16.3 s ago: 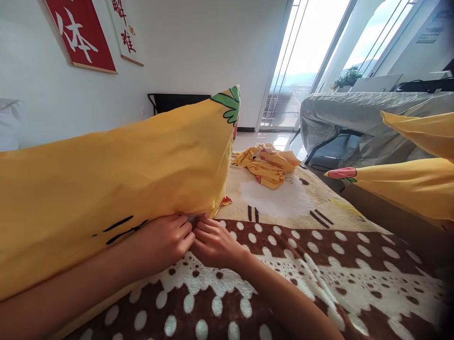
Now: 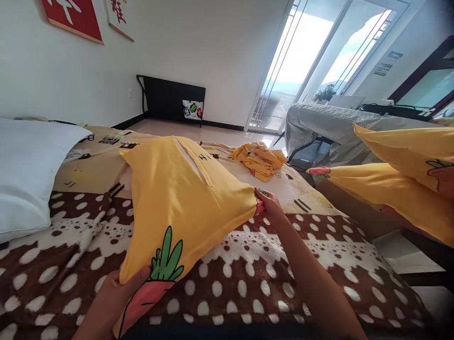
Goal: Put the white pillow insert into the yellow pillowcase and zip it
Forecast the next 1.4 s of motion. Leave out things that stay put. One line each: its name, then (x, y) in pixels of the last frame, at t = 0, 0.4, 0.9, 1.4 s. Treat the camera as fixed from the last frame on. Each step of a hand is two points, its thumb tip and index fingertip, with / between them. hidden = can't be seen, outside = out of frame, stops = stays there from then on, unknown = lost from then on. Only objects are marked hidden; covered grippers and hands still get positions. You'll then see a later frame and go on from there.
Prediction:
left hand: (155, 266)/(154, 268) (150, 277)/(147, 295) (155, 267)/(127, 291) (197, 235)/(196, 207)
right hand: (255, 192)/(252, 193) (257, 210)/(256, 209) (255, 216)/(255, 218) (226, 196)/(223, 179)

